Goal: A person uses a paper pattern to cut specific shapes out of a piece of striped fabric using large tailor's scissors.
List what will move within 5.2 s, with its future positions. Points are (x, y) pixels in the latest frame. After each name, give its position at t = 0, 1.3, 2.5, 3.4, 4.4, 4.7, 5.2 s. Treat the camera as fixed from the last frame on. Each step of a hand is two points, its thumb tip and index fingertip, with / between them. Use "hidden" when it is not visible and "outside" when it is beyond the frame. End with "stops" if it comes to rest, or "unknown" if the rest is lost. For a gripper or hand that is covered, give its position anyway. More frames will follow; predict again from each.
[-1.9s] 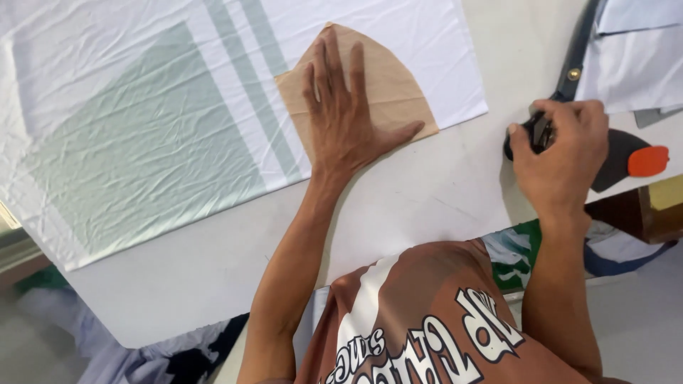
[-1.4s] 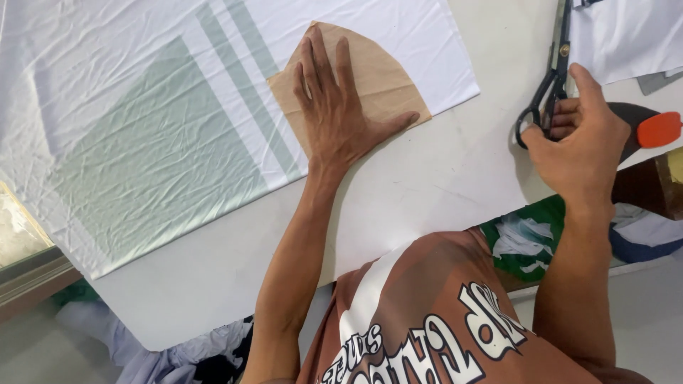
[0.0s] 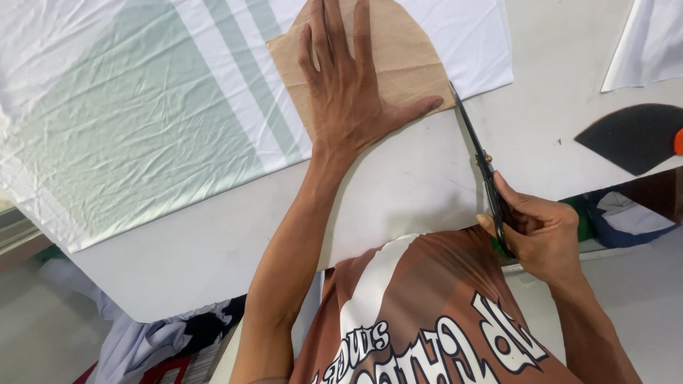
black tailor's scissors: (483, 162) (495, 162) (494, 157) (487, 152) (492, 155) (489, 151) (489, 146)
left hand: (444, 98)/(363, 1) (440, 85)/(363, 0) (433, 77)/(366, 1) (434, 76)/(368, 4) (420, 67)/(365, 4) stops
right hand: (480, 222)/(496, 174) (513, 219)/(509, 170) (514, 202)/(504, 162) (494, 211)/(505, 160) (503, 216)/(508, 163) (499, 215)/(504, 163) (496, 207)/(506, 155)

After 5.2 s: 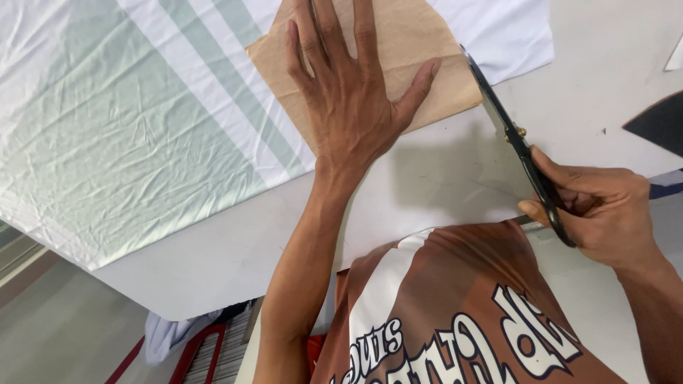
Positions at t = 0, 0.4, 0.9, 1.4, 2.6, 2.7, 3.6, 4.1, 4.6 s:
black tailor's scissors: (516, 139) (519, 135) (514, 129) (519, 130) (512, 116) (514, 114) (534, 119) (517, 107) (514, 99)
right hand: (524, 208)/(538, 149) (527, 204)/(543, 142) (520, 199)/(539, 135) (526, 200)/(543, 133) (513, 183)/(530, 118) (516, 182)/(532, 119) (564, 184)/(554, 117) (530, 178)/(540, 113) (528, 167)/(533, 97)

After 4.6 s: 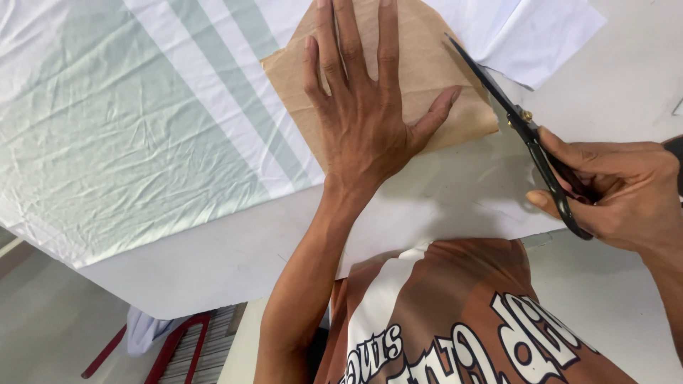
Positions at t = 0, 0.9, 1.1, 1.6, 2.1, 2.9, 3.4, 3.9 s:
black tailor's scissors: (524, 125) (526, 115) (522, 104) (524, 95) (526, 92) (552, 77) (545, 72) (532, 72)
right hand: (532, 193)/(544, 126) (539, 184)/(541, 112) (534, 173)/(536, 100) (540, 173)/(532, 96) (548, 165)/(537, 89) (601, 154)/(564, 77) (575, 145)/(561, 69) (562, 150)/(550, 67)

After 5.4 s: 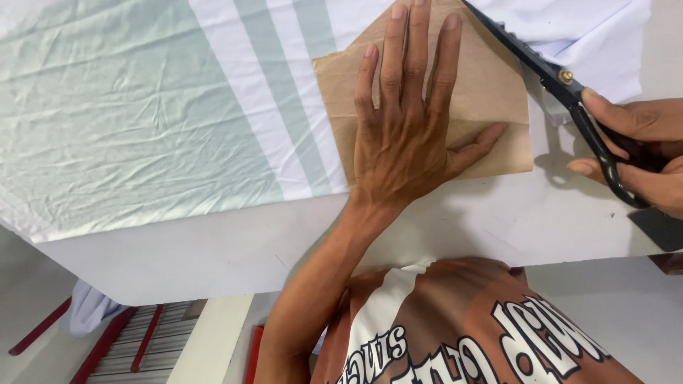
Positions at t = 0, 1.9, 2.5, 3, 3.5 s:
black tailor's scissors: (563, 86) (584, 73) (579, 72) (568, 63) (566, 54)
right hand: (581, 165)/(579, 82) (625, 155)/(604, 76) (603, 156)/(602, 76) (591, 149)/(592, 67) (594, 143)/(592, 56)

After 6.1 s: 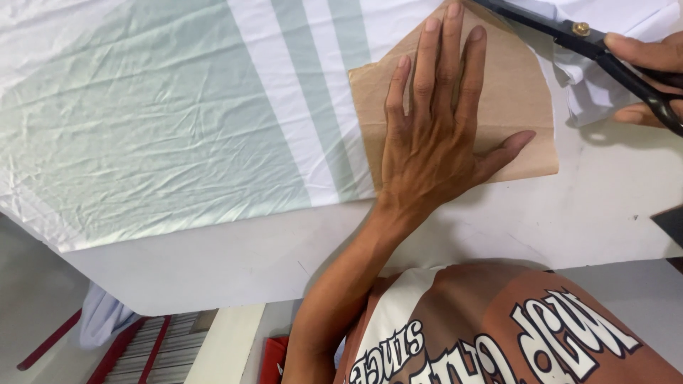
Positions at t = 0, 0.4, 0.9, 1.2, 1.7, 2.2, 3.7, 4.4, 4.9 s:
black tailor's scissors: (583, 38) (589, 20) (632, 39) (652, 160) (617, 180) (620, 172) (616, 170) (611, 164) (608, 165)
brown paper pattern: (457, 100) (458, 95) (456, 81) (439, 73) (430, 66) (391, 178) (317, 228) stops
left hand: (536, 123)/(478, 30) (534, 123)/(473, 28) (529, 130)/(470, 35) (516, 130)/(462, 36) (514, 129)/(453, 42) (448, 230)/(409, 190) (173, 305)/(168, 292) (174, 293)/(167, 289) (175, 290)/(167, 288)
right hand: (617, 113)/(610, 34) (622, 98)/(613, 22) (677, 121)/(666, 45) (598, 208)/(648, 186) (557, 214)/(618, 202) (556, 207)/(625, 194) (562, 204)/(618, 190) (557, 199)/(614, 185) (558, 200)/(611, 186)

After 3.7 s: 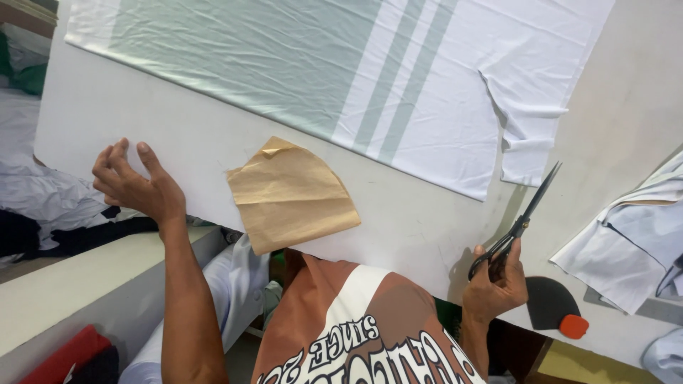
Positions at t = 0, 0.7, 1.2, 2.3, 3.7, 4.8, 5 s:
black tailor's scissors: (520, 226) (518, 223) (516, 223) (515, 222) (514, 221) (540, 226) (537, 227)
left hand: (138, 146)/(128, 143) (141, 142)/(129, 140) (142, 143)/(127, 140) (142, 142)/(128, 140) (141, 142)/(127, 139) (277, 166)/(259, 145) (273, 157)/(266, 155)
right hand: (482, 246)/(518, 240) (479, 244)/(516, 237) (480, 244)/(515, 236) (479, 244)/(514, 236) (479, 243)/(513, 235) (503, 242)/(534, 238) (503, 241)/(539, 240)

